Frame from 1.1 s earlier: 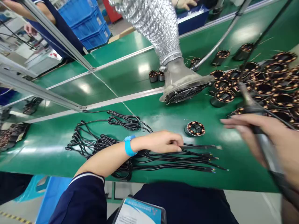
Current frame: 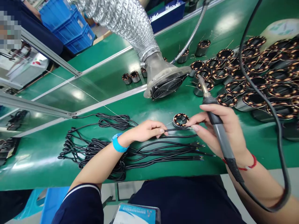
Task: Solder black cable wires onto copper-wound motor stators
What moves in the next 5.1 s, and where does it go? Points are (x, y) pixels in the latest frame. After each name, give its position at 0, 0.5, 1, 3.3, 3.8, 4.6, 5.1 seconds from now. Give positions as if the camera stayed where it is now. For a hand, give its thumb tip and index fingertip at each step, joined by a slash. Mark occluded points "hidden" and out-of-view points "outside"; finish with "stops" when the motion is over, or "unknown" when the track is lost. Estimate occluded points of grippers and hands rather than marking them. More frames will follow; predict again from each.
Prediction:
soldering iron: (220, 132) (204, 128) (198, 128) (198, 131) (196, 128) (194, 125) (185, 120)
copper-wound stator: (181, 121) (181, 121) (179, 121) (177, 116) stops
thin silver solder wire: (93, 100) (93, 100) (89, 105) (109, 110) (109, 109) (103, 106) (100, 107)
left hand: (169, 130)/(169, 136) (178, 128)/(173, 140) (166, 126)/(166, 129) (165, 115)/(165, 119) (165, 115)/(165, 119) (166, 116)/(166, 120) (165, 117)/(168, 120)
right hand: (191, 126)/(199, 107) (182, 128)/(187, 111) (179, 128)/(183, 108) (190, 132)/(188, 125) unknown

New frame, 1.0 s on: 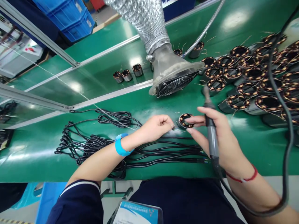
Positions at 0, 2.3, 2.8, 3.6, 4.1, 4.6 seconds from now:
soldering iron: (212, 132) (209, 134) (207, 132) (204, 128) (195, 122) (196, 122)
copper-wound stator: (186, 121) (185, 116) stops
bundled black cable: (115, 118) (121, 117) (121, 117) (118, 118) stops
thin silver solder wire: (89, 100) (110, 106) (111, 105) (104, 101) (101, 102) (103, 101)
left hand: (173, 127)/(172, 130) (170, 115)/(171, 119) (170, 115)/(171, 119) (172, 116)/(172, 120) (171, 117)/(174, 120) (175, 116)/(173, 119)
right hand: (188, 130)/(196, 109) (199, 135)/(198, 127) unknown

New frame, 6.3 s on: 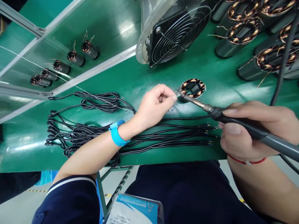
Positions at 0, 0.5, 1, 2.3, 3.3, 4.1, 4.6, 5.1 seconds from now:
soldering iron: (250, 128) (247, 127) hidden (215, 104) (200, 96) (244, 151) (237, 150) (221, 131)
copper-wound stator: (192, 90) (192, 90) (192, 90) (192, 88) (185, 92) (191, 93) stops
thin silver solder wire: (77, 86) (80, 87) (76, 87) (67, 67) (57, 78) (83, 83) (88, 86) (84, 85)
left hand: (174, 98)/(172, 100) (175, 97)/(173, 99) (176, 96)/(173, 98) (180, 102)/(184, 102) (170, 99)/(171, 101) (171, 105)/(175, 109) stops

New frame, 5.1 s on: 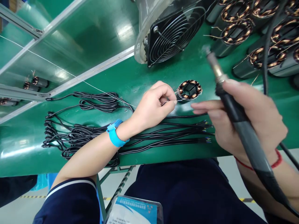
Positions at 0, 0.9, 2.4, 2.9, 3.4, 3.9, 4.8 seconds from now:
soldering iron: (219, 126) (198, 103) (235, 121) (286, 66) (201, 99) (191, 103) (209, 91)
copper-wound stator: (189, 91) (185, 101) (137, 82) (122, 72) stops
copper-wound stator: (249, 65) (249, 65) (249, 65) (246, 66) (179, 97) (177, 105) (188, 94)
bundled black cable: (99, 102) (98, 102) (110, 104) (99, 103) stops
thin silver solder wire: (83, 82) (48, 88) (36, 73) stops
left hand: (170, 102)/(172, 105) (169, 96)/(164, 99) (117, 65)/(123, 71) (167, 96)/(171, 108) (166, 106)/(165, 108) (165, 92)/(163, 96) (172, 111)/(169, 112)

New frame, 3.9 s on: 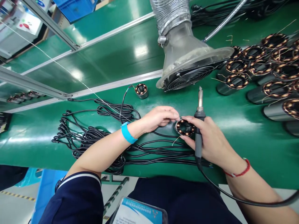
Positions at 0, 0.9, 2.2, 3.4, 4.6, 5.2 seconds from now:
soldering iron: (199, 129) (214, 123) (281, 157) (238, 148) (232, 148) (232, 148)
copper-wound stator: (185, 128) (196, 121) stops
bundled black cable: hidden hidden (190, 139) (186, 146) (170, 111) (170, 111)
thin silver solder wire: (89, 88) (89, 88) (89, 88) (89, 88) (103, 96) (104, 96)
left hand: (178, 116)/(176, 118) (181, 132)/(179, 133) (188, 140)/(181, 140) (208, 137)/(189, 139) (178, 111)/(176, 114) (179, 110)/(177, 113)
right hand: (183, 133)/(183, 118) (190, 125)/(202, 106) (237, 136)/(260, 117) (198, 134)/(219, 116) (210, 137)/(212, 126) (211, 136)/(213, 127)

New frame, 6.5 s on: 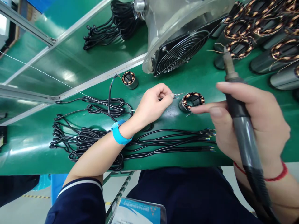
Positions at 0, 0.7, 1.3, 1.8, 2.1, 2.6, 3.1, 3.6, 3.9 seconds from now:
soldering iron: (242, 124) (202, 104) (237, 120) (243, 147) (239, 147) (238, 147) (220, 120) (208, 113) (212, 116)
bundled black cable: (162, 98) (163, 99) (163, 104) (165, 107) (165, 106) (165, 106) (166, 106) (166, 106) (173, 110)
thin silver solder wire: (77, 91) (70, 88) (69, 94) (81, 95) (85, 97) (85, 97) (80, 94) (79, 96) (86, 81)
left hand: (172, 95)/(170, 99) (170, 97)/(171, 99) (171, 105)/(170, 108) (175, 108)/(174, 109) (174, 107)/(174, 108) (175, 107)/(175, 108) (174, 106)/(175, 107) (178, 105)/(177, 108) (180, 110)/(183, 110)
right hand: (203, 108)/(208, 83) (182, 104)/(190, 80) (205, 106)/(218, 79) (215, 137)/(214, 126) (213, 137)/(210, 126) (213, 136)/(212, 123) (194, 111)/(201, 85) (186, 110)/(193, 87) (186, 109)/(196, 85)

